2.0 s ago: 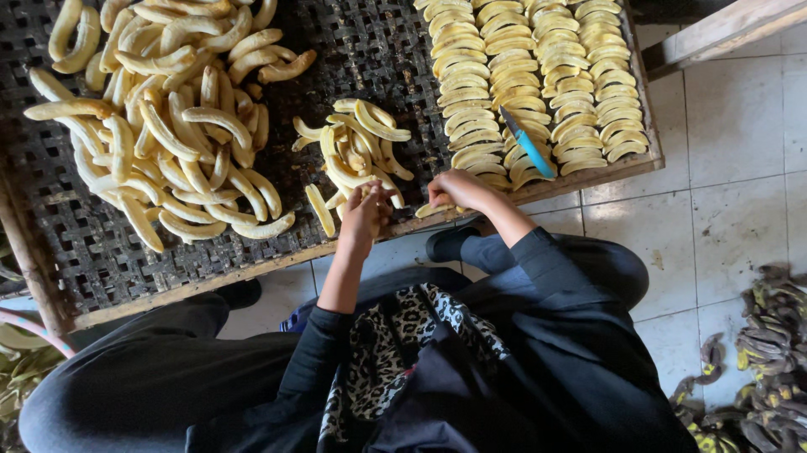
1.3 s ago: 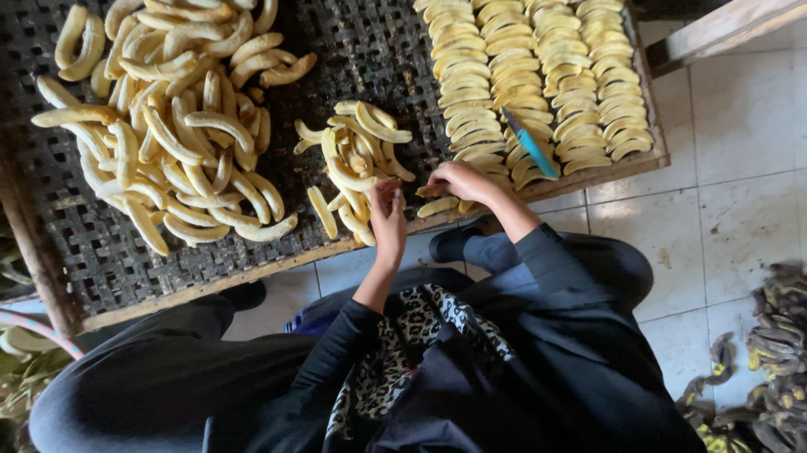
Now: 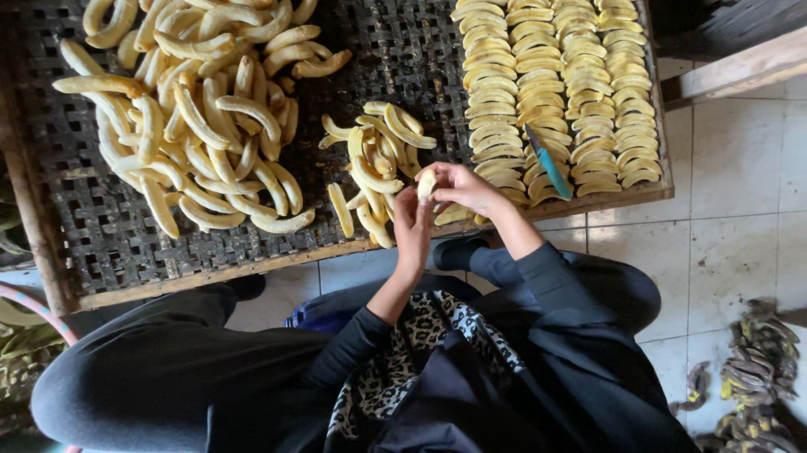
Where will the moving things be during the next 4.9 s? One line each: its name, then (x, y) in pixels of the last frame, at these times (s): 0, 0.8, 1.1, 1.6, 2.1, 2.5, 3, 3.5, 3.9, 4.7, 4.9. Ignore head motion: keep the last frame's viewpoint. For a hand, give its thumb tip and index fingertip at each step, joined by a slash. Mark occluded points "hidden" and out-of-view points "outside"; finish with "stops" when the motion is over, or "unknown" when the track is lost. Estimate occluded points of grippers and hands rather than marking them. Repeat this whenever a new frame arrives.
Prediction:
banana slice: (426, 185) (432, 198) (447, 199) stops
banana slice: hidden (413, 174) (413, 170) (426, 182) (457, 164) (437, 187) (447, 186) stops
banana slice: hidden hidden hidden hidden hidden hidden (431, 144) (438, 157) (437, 174) (445, 174) (447, 173)
banana slice: hidden hidden hidden hidden hidden hidden hidden hidden hidden (428, 125) (434, 142)
left hand: (422, 200)/(414, 189) (420, 184)/(412, 181) (417, 182)/(410, 174) (419, 182)/(430, 179) (430, 181)/(428, 165) (425, 144)/(424, 137) (422, 141)/(419, 133) (421, 170)/(418, 150) (418, 161)/(422, 149) (434, 160)/(440, 150) (414, 159)/(411, 150)
right hand: (432, 195)/(421, 181) (444, 189)/(448, 182) (461, 189)/(450, 189) (433, 180)/(423, 172) (457, 158)/(452, 157) (438, 183)/(434, 180) (436, 166)/(428, 161) (441, 148)/(436, 152) (429, 165)/(426, 162) (434, 119)/(424, 114) (440, 121)/(440, 116)

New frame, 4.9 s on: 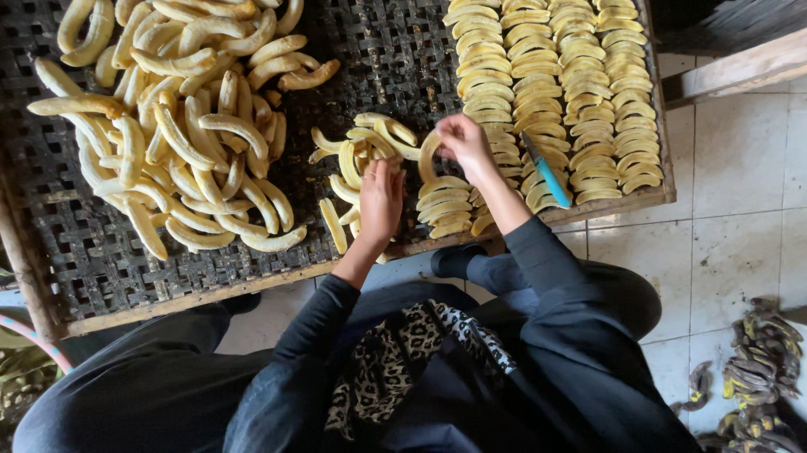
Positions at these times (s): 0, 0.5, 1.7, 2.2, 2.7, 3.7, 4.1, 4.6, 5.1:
banana slice: (427, 155) (442, 166) stops
banana slice: hidden hidden (417, 154) (421, 155) (431, 143) stops
banana slice: hidden hidden hidden (396, 97) (403, 71) (439, 122) (456, 112) (438, 131) (432, 110)
banana slice: hidden hidden hidden hidden (388, 77) (410, 129) (419, 135) (420, 127) (415, 104)
left hand: (407, 173)/(403, 164) (409, 151)/(415, 130) (401, 130)/(412, 109) (397, 99)/(391, 81) (408, 76)/(393, 71) (421, 148)/(403, 123) (421, 156)/(402, 124) (414, 143)/(411, 140) (408, 149)/(392, 162)
right hand: (433, 132)/(434, 126) (451, 165)/(444, 155) (410, 149)/(409, 150) (423, 155)/(418, 152) (414, 110)/(412, 91) (446, 121)/(438, 108) (463, 112)/(453, 96) (422, 129)/(420, 138) (423, 120)/(421, 120)

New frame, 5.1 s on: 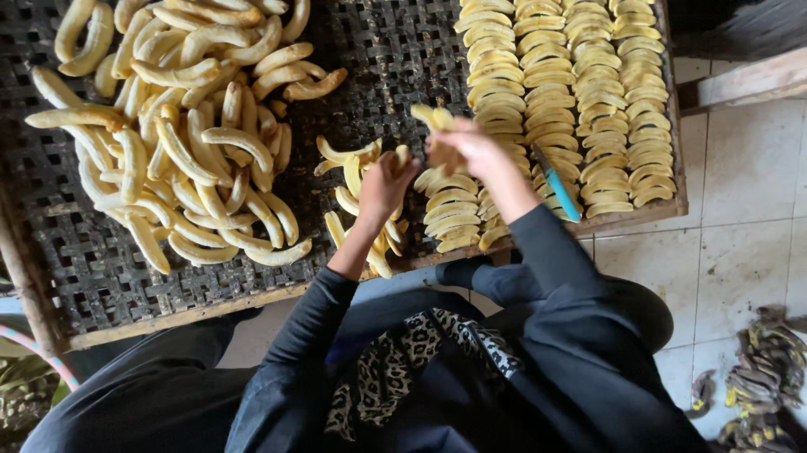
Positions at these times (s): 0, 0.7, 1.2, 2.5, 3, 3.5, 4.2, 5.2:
banana slice: (443, 123) (441, 157) (441, 157) (441, 157) hidden hidden hidden hidden
banana slice: (425, 116) (440, 144) (428, 146) (441, 144) hidden hidden hidden hidden
banana slice: (401, 157) (384, 159) (375, 153) (433, 132) (444, 128) stops
banana slice: hidden hidden hidden hidden hidden (379, 174) (410, 107) (444, 108)
left hand: (417, 163)/(400, 176) (403, 160)/(397, 158) (375, 148)/(383, 147) (381, 156)/(366, 138) (334, 132)/(348, 123) (355, 163)/(350, 145) (383, 147)/(366, 129) (350, 133)/(347, 128)
right hand: (433, 134)/(430, 133) (432, 154)/(428, 148) (418, 142)/(415, 140) (425, 126)/(422, 121) (395, 148)/(396, 146) (359, 171)/(359, 153) (423, 100)/(424, 92) (386, 147)/(397, 147)

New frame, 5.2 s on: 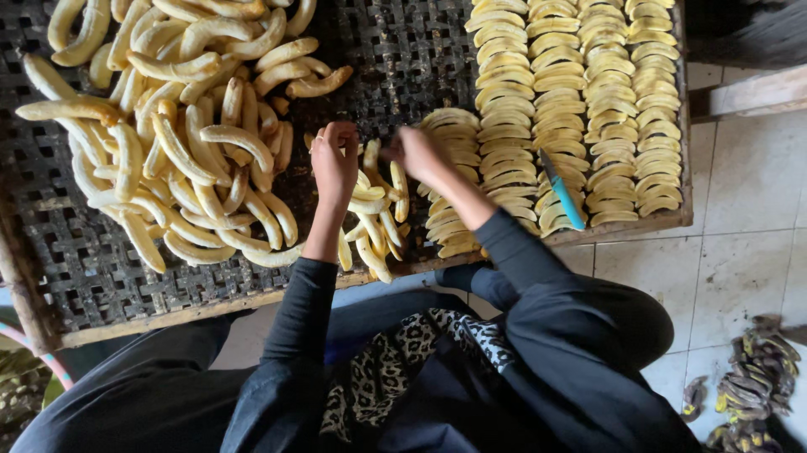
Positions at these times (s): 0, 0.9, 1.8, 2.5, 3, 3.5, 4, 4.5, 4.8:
banana slice: hidden (381, 151) (390, 113) (441, 101) (441, 101) hidden hidden hidden hidden
banana slice: hidden hidden hidden hidden (385, 169) (436, 84) (443, 86) stops
banana slice: hidden hidden hidden (360, 196) (358, 179) (360, 145) (400, 111) (443, 71) (441, 67)
left hand: (353, 134)/(350, 128) (351, 139)/(349, 132) (379, 207)/(370, 180) (354, 199)/(347, 188) (349, 182)/(342, 173) (360, 149)/(353, 139) (399, 107)/(395, 101) (407, 212)/(405, 184) (389, 199)/(386, 177)
right hand: (389, 148)/(401, 149) (374, 132)/(378, 126) (402, 110)/(402, 104) (420, 139)/(424, 140) (387, 186)/(395, 181) (439, 78)/(434, 72) (430, 80)/(421, 69) (439, 60)/(438, 61) (437, 61)/(434, 57)

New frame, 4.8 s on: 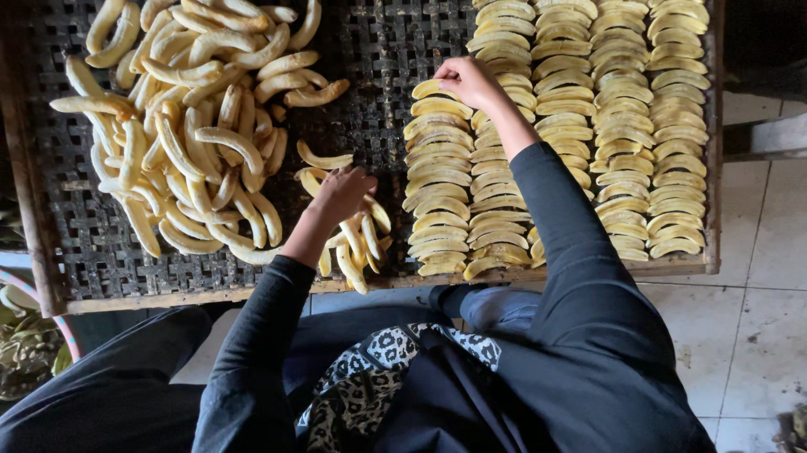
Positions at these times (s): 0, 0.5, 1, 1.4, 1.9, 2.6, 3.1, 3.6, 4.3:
banana slice: hidden (378, 193) (431, 60) (430, 69) (438, 62) stops
banana slice: hidden hidden hidden hidden (345, 142) (433, 45) (436, 51) stops
banana slice: hidden hidden hidden hidden hidden hidden hidden (309, 128) (402, 55)
left hand: (376, 213)/(375, 191) (379, 193)/(373, 180) (387, 236)/(362, 206) (385, 234)/(371, 214) (350, 156)/(332, 136) (356, 209)/(350, 178) (331, 195)/(330, 180) (324, 133)/(316, 120) (339, 165)/(326, 135)
right hand: (430, 81)/(428, 76) (386, 165)/(373, 155) (416, 63)/(412, 60) (420, 69)/(415, 68) (371, 161)/(364, 150) (436, 42)/(434, 51) (436, 45)/(433, 42) (337, 136)/(327, 137) (412, 54)/(410, 47)

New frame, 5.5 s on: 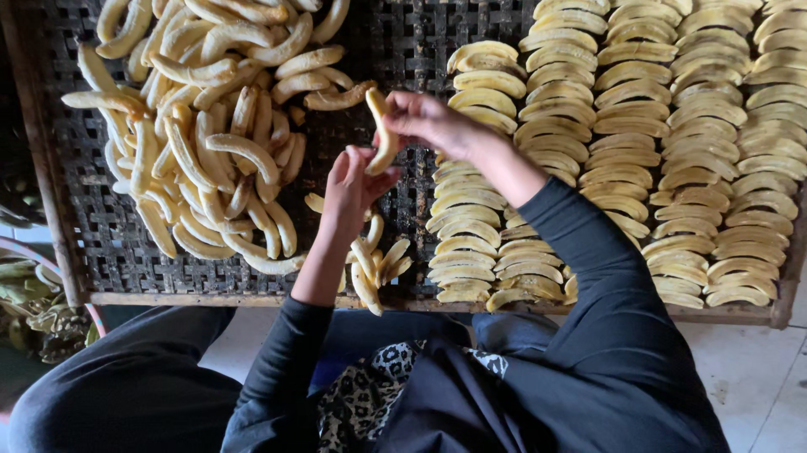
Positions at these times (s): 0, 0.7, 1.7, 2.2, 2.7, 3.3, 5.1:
banana slice: (383, 130) (471, 37) stops
banana slice: hidden (343, 183) (380, 94) (420, 58) (472, 11) stops
straight banana slice: (336, 265) (336, 265) hidden hidden (332, 269) (340, 278) (345, 160)
left hand: (356, 152)/(372, 155) (332, 197)/(323, 189) (390, 166)/(368, 141) (369, 244)/(346, 219) (336, 243)/(331, 233) (327, 256)/(308, 250) (340, 173)/(329, 157)
right hand: (387, 120)/(386, 124) (465, 20)/(467, 19) (399, 80)/(402, 77) unknown

